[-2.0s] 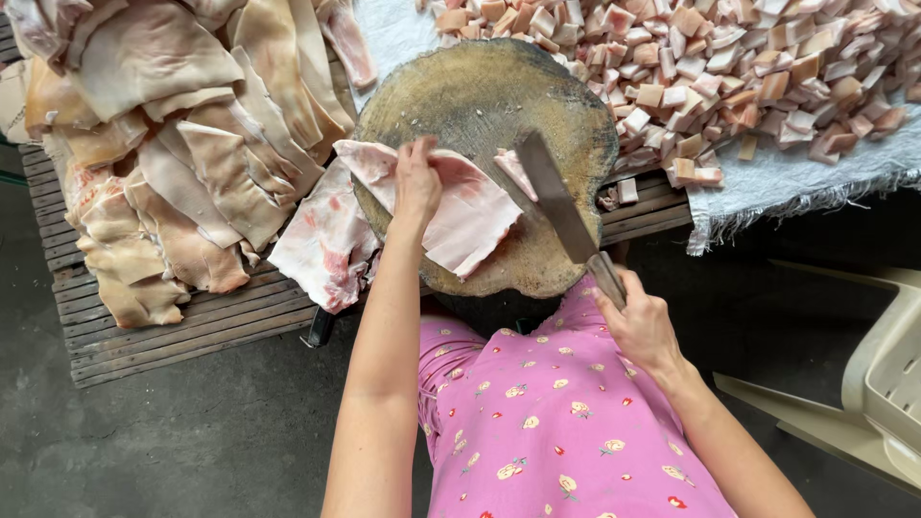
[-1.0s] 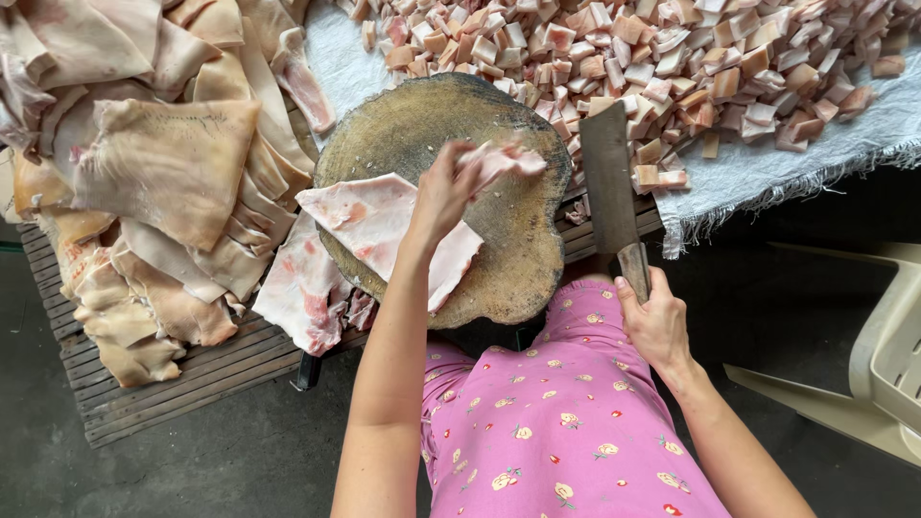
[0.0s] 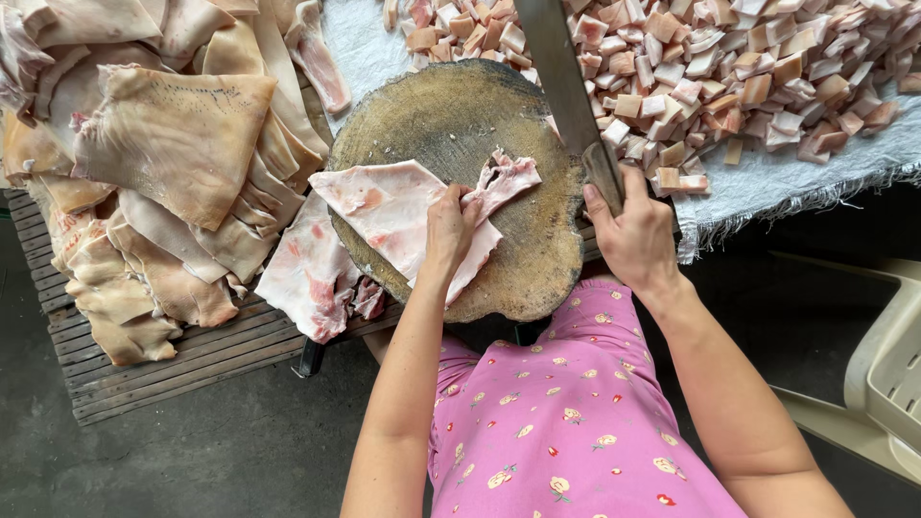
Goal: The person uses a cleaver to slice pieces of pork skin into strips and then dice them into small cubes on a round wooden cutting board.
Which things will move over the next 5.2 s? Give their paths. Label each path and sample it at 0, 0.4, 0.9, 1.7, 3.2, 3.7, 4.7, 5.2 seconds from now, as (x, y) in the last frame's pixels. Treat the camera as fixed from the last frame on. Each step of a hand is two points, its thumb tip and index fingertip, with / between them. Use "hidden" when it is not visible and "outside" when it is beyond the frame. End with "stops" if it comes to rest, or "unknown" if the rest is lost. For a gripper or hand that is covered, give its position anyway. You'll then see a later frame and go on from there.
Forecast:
steel cleaver: (567, 94) (535, 158) (513, 160) (501, 125) (519, 173) (491, 150) (610, 117) (644, 136)
ragged pork skin strip: (501, 181) (497, 183) (501, 177) (495, 204) (481, 189) (497, 183) hidden hidden
left hand: (478, 200)/(471, 193) (477, 198)/(470, 192) (484, 194)/(477, 187) (486, 212)/(487, 202) (473, 195)/(473, 166) (470, 197)/(454, 165) (532, 184)/(494, 136) (497, 109)/(488, 75)
right hand: (590, 190)/(607, 174) (569, 237)/(586, 231) (548, 232)/(568, 222) (529, 199)/(551, 194) (550, 251)/(565, 244) (521, 243)/(542, 232) (600, 219)/(612, 219) (629, 226)/(635, 238)

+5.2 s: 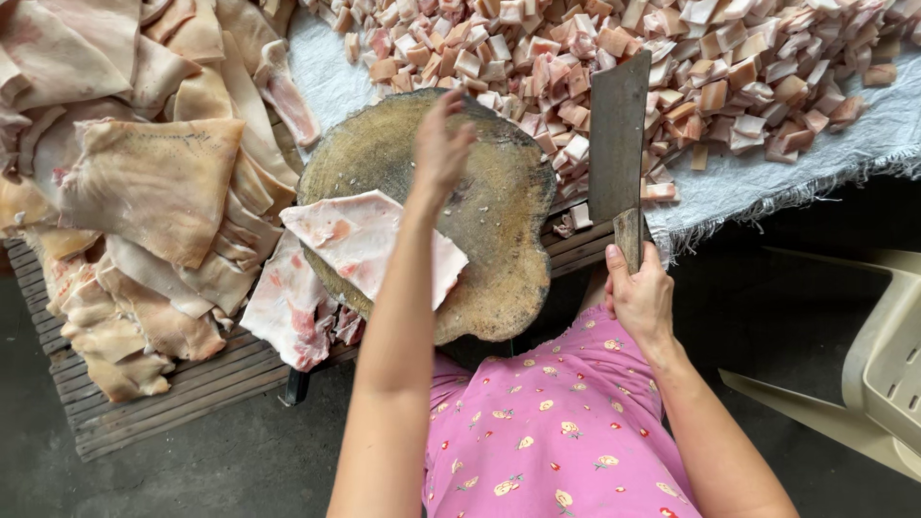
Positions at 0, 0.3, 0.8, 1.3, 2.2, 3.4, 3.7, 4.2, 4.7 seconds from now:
steel cleaver: (619, 155) (550, 170) (547, 189) (519, 193) (480, 128) (471, 202) (461, 163) (456, 204) (407, 175)
pale pink pork skin slab: (367, 242) (367, 242) (400, 230) (419, 221) (424, 246) (407, 259) (418, 250) (415, 261) (412, 259)
left hand: (471, 133)/(460, 98) (335, 265)/(324, 256) (479, 256)/(474, 236) (381, 218)/(367, 233) (385, 248)/(380, 258) (377, 257)/(373, 260) (385, 244)/(390, 256) (391, 248)/(390, 255) (404, 258)/(406, 247)
right hand: (609, 248)/(617, 258) (573, 269)/(590, 256) (559, 274)/(578, 267) (547, 271)/(564, 257) (497, 268)/(523, 243) (523, 278)/(541, 262) (520, 271)/(541, 251) (502, 272)/(522, 266) (452, 234)/(470, 222)

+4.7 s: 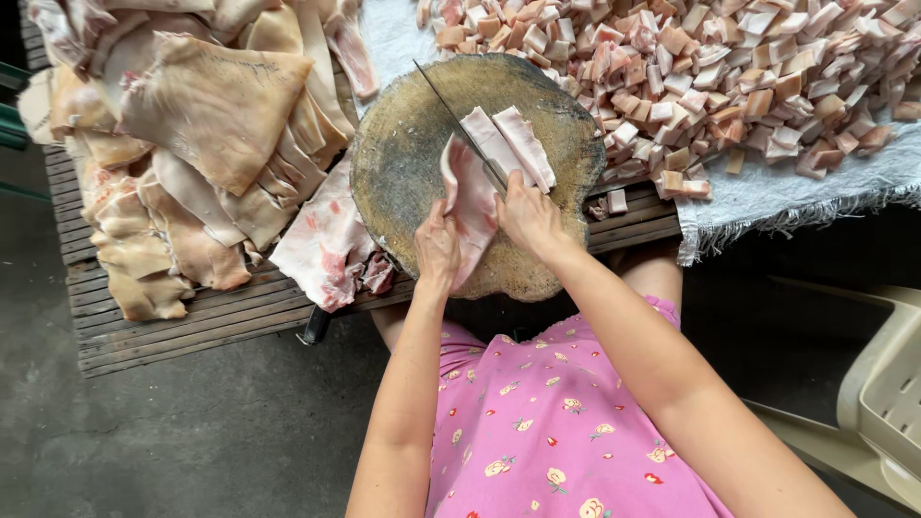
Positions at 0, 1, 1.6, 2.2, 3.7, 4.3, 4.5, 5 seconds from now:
steel cleaver: (466, 132) (515, 173) (492, 174) (449, 128) (504, 190) (519, 93) (517, 29) (465, 113)
pale pink pork skin slab: (469, 201) (457, 205) (471, 203) (463, 201) (456, 206) (489, 164) (490, 164) (478, 183)
left hand: (446, 214)/(449, 204) (420, 207)/(417, 212) (443, 200)/(438, 200) (438, 199)/(445, 189) (429, 196)/(426, 185) (467, 192)/(448, 176) (466, 198)/(443, 179) (463, 196)/(461, 179)
right hand: (498, 196)/(516, 188) (553, 251)/(571, 239) (524, 248)/(543, 235) (486, 191)/(505, 183) (554, 251)/(573, 244) (556, 191)/(572, 181) (550, 183)/(568, 168) (501, 181)/(517, 162)

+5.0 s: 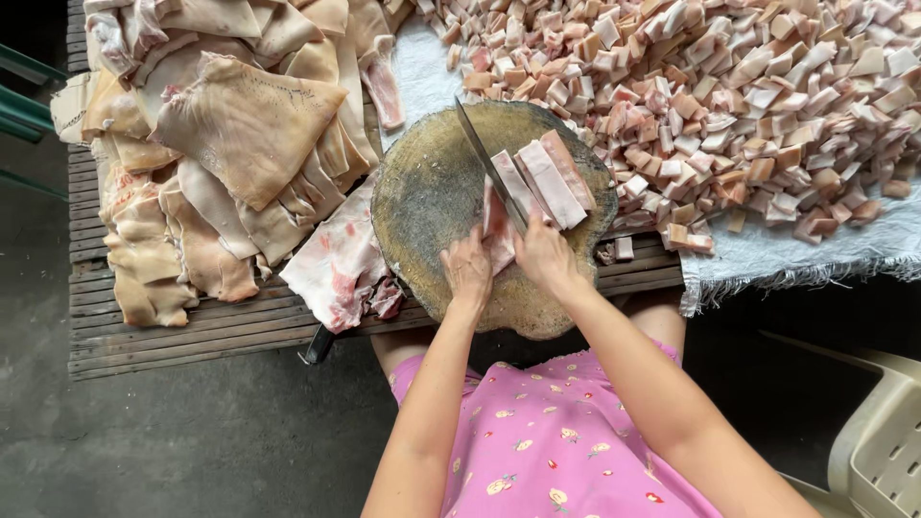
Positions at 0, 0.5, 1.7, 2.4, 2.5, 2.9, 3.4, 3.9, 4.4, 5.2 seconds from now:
steel cleaver: (491, 165) (521, 146) (481, 199) (492, 171) (489, 137) (469, 229) (498, 210) (579, 192) (515, 207) (628, 132)
pale pink pork skin slab: (497, 230) (489, 229) (487, 236) (475, 234) (475, 234) (468, 254) hidden hidden hidden hidden
small triangular pork skin piece: hidden hidden hidden hidden hidden hidden (442, 252) (467, 249) (421, 251) (531, 221)
pinkish tan pork skin strip: (570, 170) (570, 170) (570, 170) (570, 170) (570, 170) (570, 170) (570, 170) (562, 175) (483, 212) (483, 212)
left hand: (481, 241)/(480, 225) (474, 233)/(467, 230) (472, 220)/(463, 207) (447, 233)/(446, 214) (434, 234)/(433, 218) (463, 243)/(458, 238) (439, 241)/(439, 239) (465, 236)/(463, 230) (420, 242)/(421, 240) (520, 220)/(516, 212)
right hand: (519, 230)/(535, 214) (553, 251)/(569, 243) (516, 265)/(531, 244) (529, 260)/(543, 263) (536, 266)/(551, 247) (506, 296)/(521, 287) (535, 278)/(540, 276) (595, 240)/(610, 241) (546, 279)/(559, 271) (603, 253)/(625, 250)

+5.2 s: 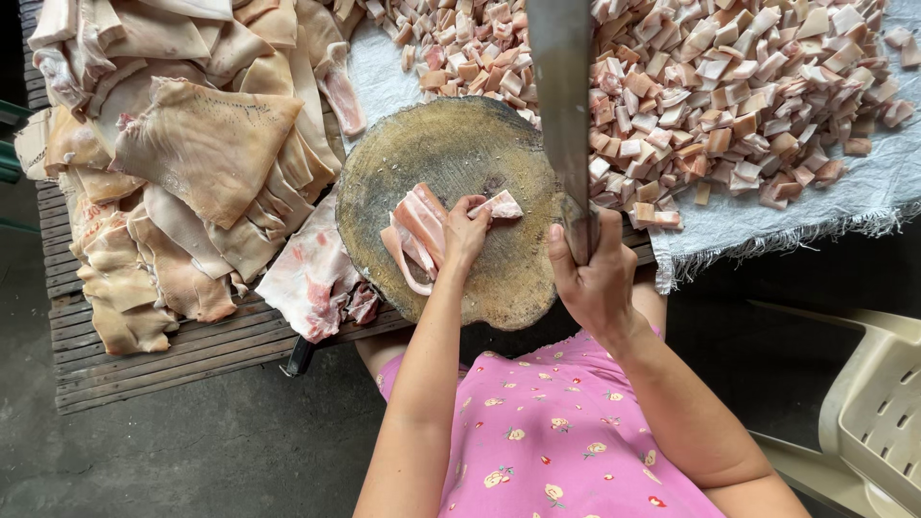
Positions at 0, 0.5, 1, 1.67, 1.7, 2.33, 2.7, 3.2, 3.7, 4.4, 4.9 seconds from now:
steel cleaver: (566, 108) (531, 150) (505, 187) (531, 135) (537, 141) (570, 183) (569, 173) (571, 172) (572, 172) (534, 137) (511, 148)
pinkish tan pork skin strip: (435, 204) (435, 204) (435, 204) (435, 204) (435, 204) (435, 204) (435, 204) (458, 221) (506, 166) (499, 182) (491, 183)
left hand: (486, 208)/(482, 200) (486, 210)/(485, 199) (480, 211)/(478, 206) (501, 205)/(485, 186) (514, 205)/(491, 181) (568, 110)/(552, 102) (439, 152)/(425, 134) (444, 186)/(434, 182) (472, 188)/(471, 176) (474, 189)/(470, 188) (476, 193)/(471, 192)
right hand: (556, 232)/(578, 226) (554, 246)/(568, 237) (540, 255)/(557, 252) (557, 241)/(572, 232) (560, 240)/(576, 230) (570, 248)/(586, 242) (573, 247)/(588, 244) (573, 248)/(593, 236) (581, 250)/(593, 245) (565, 212)/(576, 209) (540, 224)/(556, 218)

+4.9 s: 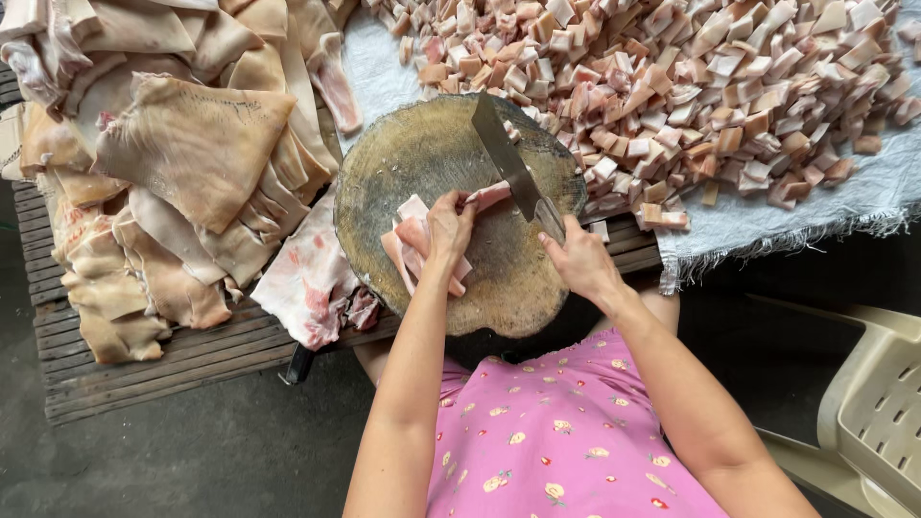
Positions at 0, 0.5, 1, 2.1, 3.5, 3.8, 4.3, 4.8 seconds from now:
steel cleaver: (509, 161) (480, 183) (498, 225) (561, 168) (530, 100) (508, 168) (480, 188) (506, 241)
long pale pork skin strip: (414, 211) (414, 211) (443, 247) (501, 187) (496, 194) (488, 199) (495, 200) (506, 190)
bunch of pork skin strips: (407, 248) (407, 248) (407, 248) (407, 248) (407, 248) (407, 248) (407, 248) (429, 263)
left hand: (474, 204)/(469, 203) (473, 208)/(468, 205) (428, 214)/(415, 188) (465, 201)/(461, 196) (468, 204)/(464, 197) (468, 205)/(465, 199) (470, 203)/(466, 204) (420, 209)/(405, 191)
right hand: (540, 239)/(556, 232) (512, 247)/(532, 240) (548, 288)/(558, 269) (577, 244)/(593, 246) (547, 222)/(560, 216) (544, 241)/(558, 242) (515, 254)/(537, 250) (553, 298)/(571, 290)

